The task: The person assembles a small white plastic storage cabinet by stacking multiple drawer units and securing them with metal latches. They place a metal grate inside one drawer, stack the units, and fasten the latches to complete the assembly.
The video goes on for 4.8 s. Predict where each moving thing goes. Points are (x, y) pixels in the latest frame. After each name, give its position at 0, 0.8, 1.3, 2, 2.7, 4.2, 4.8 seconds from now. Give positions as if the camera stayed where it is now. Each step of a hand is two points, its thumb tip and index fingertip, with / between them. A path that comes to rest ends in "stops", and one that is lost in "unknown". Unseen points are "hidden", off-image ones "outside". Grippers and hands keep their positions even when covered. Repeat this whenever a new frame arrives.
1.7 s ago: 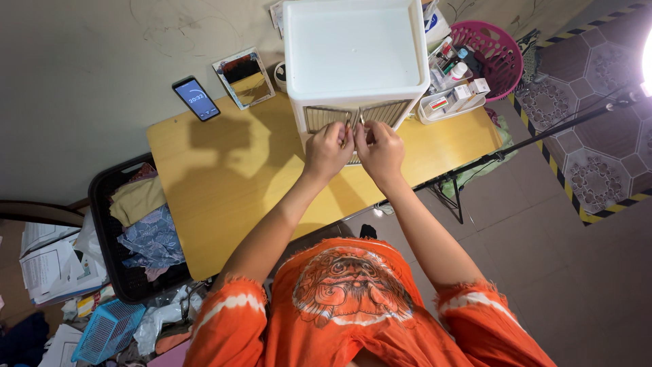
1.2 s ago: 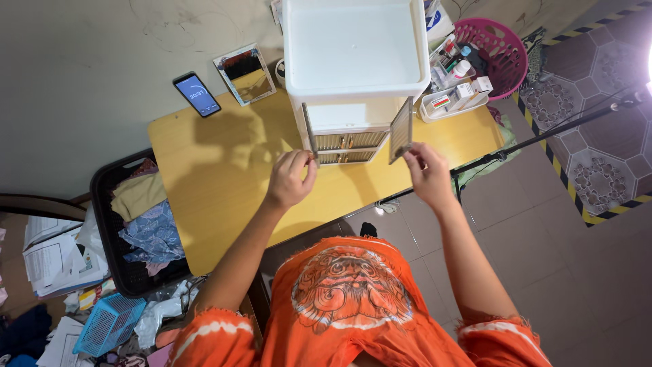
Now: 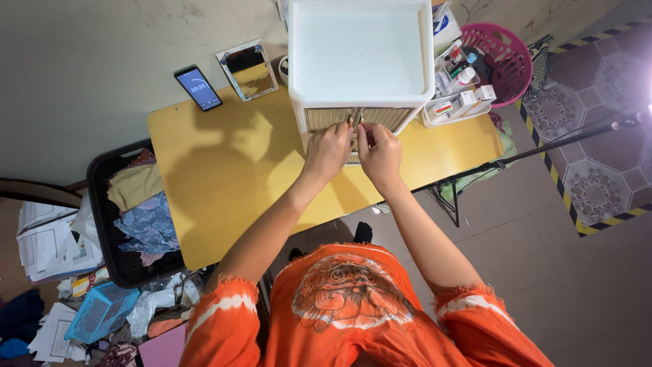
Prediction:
ribbed translucent cabinet door: (330, 118) (330, 132) stops
ribbed translucent cabinet door: (386, 117) (384, 132) stops
ribbed translucent cabinet door: hidden (328, 154) (331, 153) (311, 167) (303, 165) (326, 151) (328, 155)
ribbed translucent cabinet door: hidden (371, 153) (373, 153) (386, 168) (394, 166) (369, 152) (369, 155)
left hand: (351, 130)/(345, 134) (346, 160)/(341, 162) (347, 164)/(341, 169) (308, 188)/(308, 185) (292, 181)/(293, 177) (343, 160)/(340, 164) (339, 177)/(336, 171)
right hand: (360, 128)/(364, 128) (352, 160)/(355, 157) (355, 165)/(359, 164) (394, 188)/(395, 185) (407, 183)/(406, 178) (350, 158)/(354, 160) (356, 187)/(360, 176)

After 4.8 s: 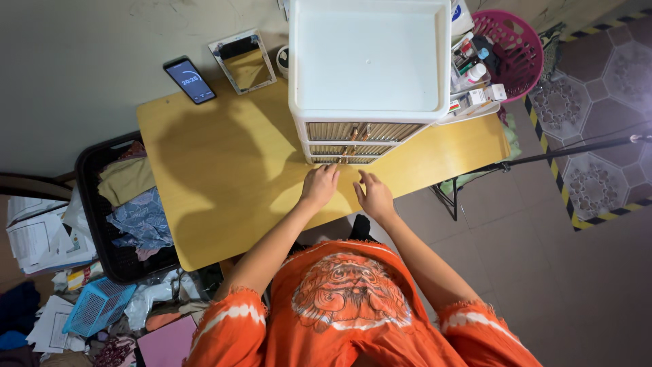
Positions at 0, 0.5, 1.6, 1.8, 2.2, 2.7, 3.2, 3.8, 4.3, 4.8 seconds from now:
ribbed translucent cabinet door: (326, 160) hidden (324, 166) (322, 165) (316, 172) (307, 174) (303, 175) (307, 175) (324, 169) (326, 166)
ribbed translucent cabinet door: (362, 160) hidden (358, 164) (358, 166) (373, 173) (377, 177) (377, 177) (376, 176) (363, 171) (365, 164)
left hand: (337, 173)/(334, 167) (340, 175)/(335, 171) (338, 173)/(336, 176) (337, 177)/(335, 178) (314, 189)/(316, 190) (294, 188)/(299, 187) (289, 187)/(293, 188) (295, 190)/(300, 190) (331, 182)/(331, 185) (339, 173)/(340, 170)
right hand: (355, 184)/(359, 172) (350, 178)/(353, 174) (344, 173)/(347, 174) (347, 178)/(351, 179) (377, 191)/(377, 188) (390, 191)/(389, 189) (391, 189)/(389, 187) (389, 189)/(387, 186) (356, 184)/(358, 182) (349, 171)/(350, 170)

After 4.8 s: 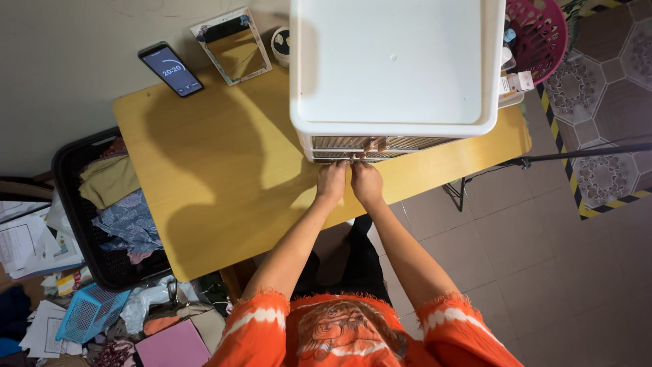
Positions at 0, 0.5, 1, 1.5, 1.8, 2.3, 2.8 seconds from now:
left hand: (342, 168)/(343, 164) (327, 171)/(296, 149) (335, 159)/(302, 143) (337, 160)/(302, 147) (339, 162)/(293, 139) (337, 147)/(306, 137) (339, 144)/(298, 121)
right hand: (353, 166)/(355, 166) (368, 173)/(395, 161) (350, 163)/(390, 151) (354, 162)/(392, 149) (372, 169)/(415, 146) (372, 149)/(404, 129) (404, 148)/(457, 120)

